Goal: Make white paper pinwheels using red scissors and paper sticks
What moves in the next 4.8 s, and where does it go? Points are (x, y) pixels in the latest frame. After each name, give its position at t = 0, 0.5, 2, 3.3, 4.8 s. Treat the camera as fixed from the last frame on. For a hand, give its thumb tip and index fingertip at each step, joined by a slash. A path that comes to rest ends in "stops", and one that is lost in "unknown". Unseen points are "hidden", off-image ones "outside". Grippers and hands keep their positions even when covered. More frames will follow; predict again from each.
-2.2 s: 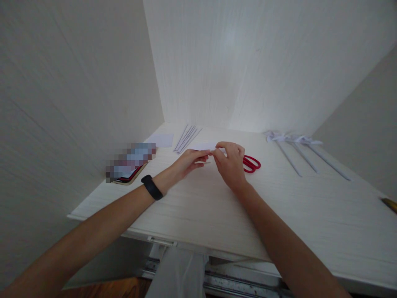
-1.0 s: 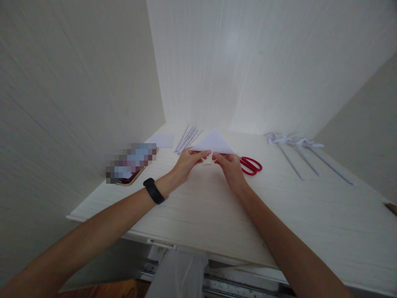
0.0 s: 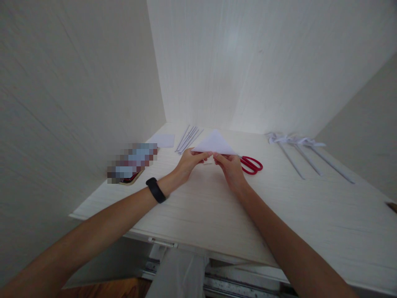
left hand: (213, 153)/(210, 155) (213, 153)/(209, 153) (207, 146)/(207, 149) (215, 153)/(211, 155) (215, 152)/(209, 156)
right hand: (213, 153)/(213, 154) (214, 153)/(215, 156) (221, 149)/(222, 151) (214, 152)/(214, 156) (213, 152)/(214, 157)

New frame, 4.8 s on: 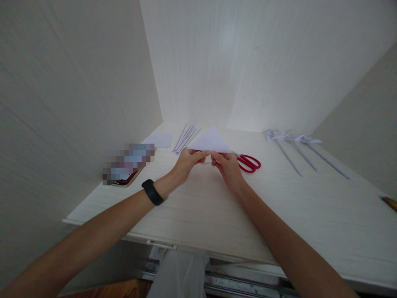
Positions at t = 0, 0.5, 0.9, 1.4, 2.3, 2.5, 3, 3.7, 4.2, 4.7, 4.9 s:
white paper square: (212, 142) (207, 137) (202, 132) (211, 139) (218, 138) (218, 138) (221, 136) (217, 139) (212, 141) (219, 138) (223, 135)
left hand: (212, 151)/(207, 156) (208, 146)/(200, 152) (204, 142)/(198, 149) (210, 149)/(206, 155) (206, 146)/(201, 151) (205, 146)/(201, 150) (203, 142)/(199, 145) (213, 152)/(210, 154) (214, 152)/(207, 157) (209, 146)/(203, 153) (207, 143)/(200, 150)
right hand: (211, 151)/(212, 156) (218, 147)/(221, 150) (227, 144)/(228, 148) (212, 149)/(213, 155) (217, 146)/(219, 156) (217, 146)/(219, 156) (220, 144)/(221, 153) (216, 148)/(219, 157) (212, 151)/(214, 160) (218, 147)/(221, 157) (220, 146)/(223, 154)

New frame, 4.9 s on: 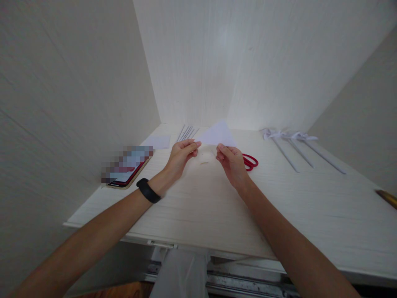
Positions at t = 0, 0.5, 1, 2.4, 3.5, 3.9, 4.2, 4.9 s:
white paper square: (219, 135) (223, 134) (212, 139) (207, 141) (214, 146) (212, 146) stops
left hand: (204, 143)/(198, 150) (195, 139)/(193, 142) (209, 148)/(204, 153) (206, 149)/(197, 153) (207, 145)/(210, 153) (205, 146)/(211, 152) (205, 144)/(209, 151) (208, 155)/(211, 152)
right hand: (217, 145)/(220, 154) (222, 143)/(223, 150) (212, 148)/(215, 157) (224, 143)/(228, 144) (217, 147)/(220, 151) stops

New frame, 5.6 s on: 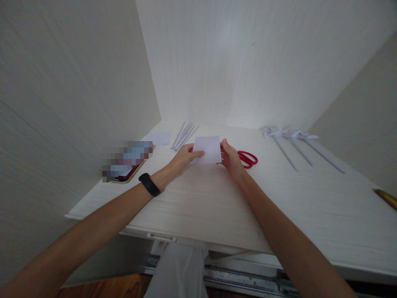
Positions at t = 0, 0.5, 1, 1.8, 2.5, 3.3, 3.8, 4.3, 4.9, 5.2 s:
right hand: (221, 139)/(215, 148) (210, 150)/(212, 148) (212, 149)/(212, 146) (216, 153)/(200, 147) (217, 155)/(204, 146) (208, 154)/(210, 157) (208, 153)/(212, 157) (205, 158)/(208, 159) (206, 159)/(209, 162) (207, 155)/(209, 159)

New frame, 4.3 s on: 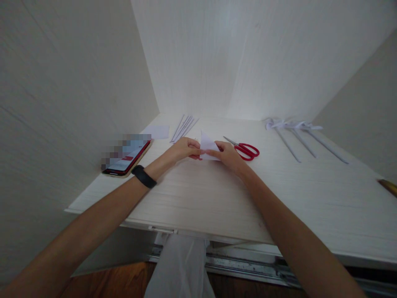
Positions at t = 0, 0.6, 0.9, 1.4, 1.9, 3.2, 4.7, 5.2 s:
white paper square: (208, 150) (208, 150) (208, 148) (208, 143) (208, 142) (207, 141) (203, 137) (205, 140)
left hand: (208, 155)/(199, 155) (205, 160)/(200, 157) (205, 157)/(201, 153) (205, 153)/(200, 150) (204, 152)/(199, 149) (203, 150)/(198, 147) (199, 146)/(192, 145) (201, 149)/(195, 148)
right hand: (205, 151)/(208, 152) (206, 151)/(209, 155) (207, 148)/(209, 152) (212, 142)/(215, 144) (215, 140)/(216, 142) (216, 141)/(217, 143) stops

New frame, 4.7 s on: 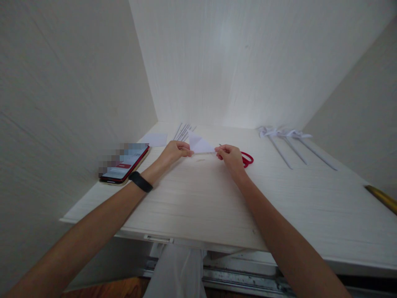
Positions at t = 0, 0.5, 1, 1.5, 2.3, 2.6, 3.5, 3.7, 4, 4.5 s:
white paper square: (200, 145) (202, 148) (205, 151) (206, 153) (207, 154) (208, 154) (206, 147) (207, 149) stops
left hand: (196, 153)/(189, 152) (198, 156)/(192, 155) (200, 159)/(196, 157) (201, 162)/(197, 161) (201, 162)/(197, 162) (202, 163)/(198, 162) (196, 148)/(197, 149) (196, 148)/(198, 149) (196, 148)/(199, 148) (198, 146)/(196, 145)

